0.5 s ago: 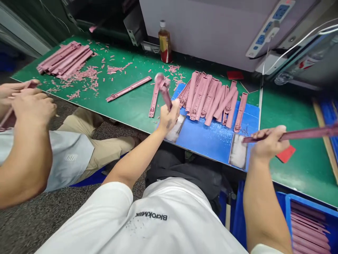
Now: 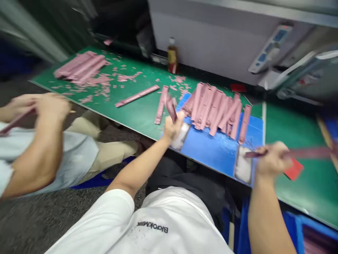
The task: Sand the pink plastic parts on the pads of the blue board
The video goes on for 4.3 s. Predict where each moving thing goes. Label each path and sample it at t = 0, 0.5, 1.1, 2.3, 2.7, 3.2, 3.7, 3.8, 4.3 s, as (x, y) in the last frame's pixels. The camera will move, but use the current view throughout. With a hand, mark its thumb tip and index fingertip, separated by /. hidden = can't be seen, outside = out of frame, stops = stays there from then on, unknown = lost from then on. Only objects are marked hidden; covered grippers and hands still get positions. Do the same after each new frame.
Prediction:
pink plastic part: (172, 111) (192, 101) hidden hidden hidden hidden hidden hidden hidden
pink plastic part: (293, 153) (264, 145) hidden hidden hidden hidden hidden hidden hidden
pink plastic part: hidden hidden hidden (194, 113) (209, 120) (211, 122) (197, 113) (180, 111) (148, 113)
pink plastic part: hidden hidden hidden (249, 143) (279, 152) (272, 150) (279, 150) (301, 175) (311, 193)
left hand: (187, 114)/(180, 128) (199, 109)/(190, 124) (184, 99)/(190, 96) (194, 126)/(180, 137) (201, 131)/(187, 140) (203, 135)/(190, 142) (194, 128)/(181, 138) (189, 128)/(178, 139) (176, 120)/(168, 132)
right hand: (273, 141)/(263, 155) (277, 124)/(266, 130) (224, 112)/(221, 106) (251, 155)/(251, 168) (249, 154)/(247, 168) (244, 150)/(248, 167) (251, 154)/(248, 170) (265, 159)/(260, 174) (279, 163)/(271, 177)

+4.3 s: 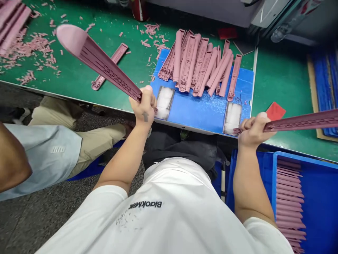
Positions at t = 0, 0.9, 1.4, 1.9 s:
pink plastic part: (103, 66) (140, 59) (168, 74) (155, 110)
pink plastic part: (296, 123) (269, 122) (269, 128) (270, 134)
left hand: (147, 71)/(145, 95) (156, 71)/(151, 98) (176, 101)/(165, 111) (154, 109)/(160, 100)
right hand: (269, 101)/(258, 121) (267, 103)/(266, 124) unknown

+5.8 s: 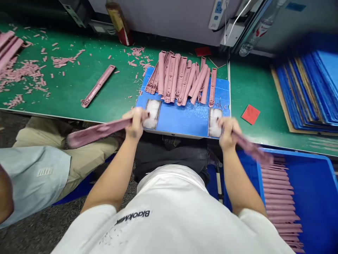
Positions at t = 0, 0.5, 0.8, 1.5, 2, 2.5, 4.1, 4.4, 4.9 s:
pink plastic part: (106, 130) (128, 150) (89, 139) (171, 77) hidden hidden hidden hidden hidden
pink plastic part: (247, 145) (237, 154) (266, 164) (203, 85) hidden hidden hidden hidden hidden
pink plastic part: (213, 87) (213, 87) (213, 87) (214, 85) (247, 101) (255, 111) (236, 103) (222, 105) (197, 95)
pink plastic part: hidden hidden hidden (162, 63) (163, 69) (161, 132) (210, 104) (204, 101) (184, 94)
left hand: (145, 97)/(141, 116) (147, 113)/(145, 124) (132, 122)/(145, 122) (161, 78)/(158, 77) (164, 79)/(158, 77) (171, 96)/(166, 93) (215, 109)/(212, 113) (209, 106)/(208, 109) (188, 101)/(191, 101)
right hand: (236, 113)/(226, 124) (230, 120)/(223, 129) (238, 146)/(227, 141) (211, 92)/(219, 91) (239, 110)/(249, 111) (247, 125)/(252, 126) (221, 120)/(205, 116) (213, 118)/(201, 116) (194, 111)/(188, 116)

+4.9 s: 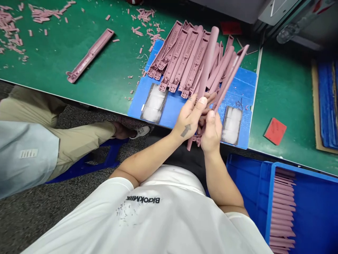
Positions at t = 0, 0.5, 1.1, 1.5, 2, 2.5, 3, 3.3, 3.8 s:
pink plastic part: (224, 88) (244, 77) (276, 97) stops
pink plastic part: (204, 83) (238, 80) (272, 97) stops
pink plastic part: hidden hidden (152, 27) (213, 53) (226, 50) (255, 85) (254, 93) stops
pink plastic part: hidden (223, 68) (234, 83) (242, 55) (238, 49) (257, 85) (256, 95) stops
pink plastic part: hidden hidden (166, 46) (166, 46) (166, 46) (169, 49) (176, 15) (221, 52) (268, 89)
pink plastic part: hidden hidden hidden hidden hidden (221, 75) (260, 49) (236, 59) (270, 91)
left hand: (207, 95)/(210, 95) (213, 94)/(222, 81) (155, 32)/(152, 48) (206, 71)/(211, 91) (215, 84)/(223, 86) (168, 49)/(168, 47) (166, 21)/(183, 49) (210, 73)/(219, 86) (179, 34)/(177, 37)
right hand: (213, 110)/(201, 114) (236, 99)/(227, 101) (227, 89)/(232, 90) (223, 95)/(223, 88) (217, 102)/(212, 85) (242, 84)/(246, 88) (249, 66)/(232, 78) (220, 85)/(211, 93) (262, 97)/(269, 97)

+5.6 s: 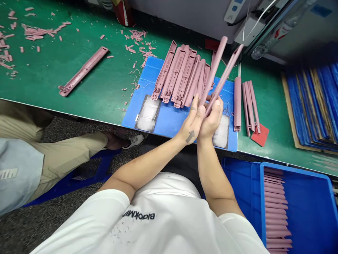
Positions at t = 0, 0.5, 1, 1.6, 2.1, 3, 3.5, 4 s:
pink plastic part: (212, 76) (245, 100) (245, 97) (245, 97) hidden hidden hidden hidden
pink plastic part: (224, 79) (247, 100) (247, 99) (247, 99) hidden hidden hidden hidden
pink plastic part: (164, 70) (166, 67) (176, 59) (202, 77) (222, 88) (250, 105) stops
pink plastic part: hidden (214, 71) (229, 74) (225, 82) (236, 91) (252, 106) stops
pink plastic part: hidden hidden hidden hidden hidden (164, 39) (205, 79) (225, 92)
pink plastic part: hidden (209, 88) (209, 88) (209, 88) (209, 88) (222, 88) (214, 79) (228, 94)
left hand: (205, 107)/(209, 101) (166, 76)/(159, 71) (169, 58)/(184, 81) (200, 92)/(206, 104) (208, 91)/(205, 86) (167, 57)/(171, 76) (197, 98)/(202, 109) (214, 105)/(211, 96)
right hand: (202, 100)/(205, 90) (242, 93)/(243, 92) (217, 86)/(215, 90) (211, 104)/(199, 101) unknown

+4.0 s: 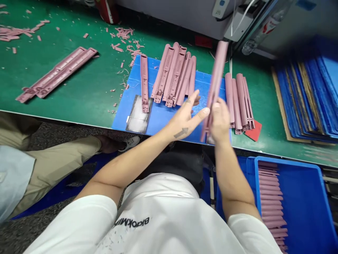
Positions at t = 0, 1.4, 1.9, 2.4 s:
pink plastic part: (214, 88) (233, 102) stops
pink plastic part: (218, 90) (235, 104) stops
pink plastic part: (145, 83) (184, 82) (185, 81) hidden
pink plastic part: (192, 78) (202, 80) (198, 80) hidden
left hand: (203, 102)/(201, 93) (185, 88)/(190, 99) (185, 91)/(190, 98) (197, 89)/(198, 84)
right hand: (221, 102)/(219, 94) (189, 119)/(192, 103) (187, 118)/(190, 101) unknown

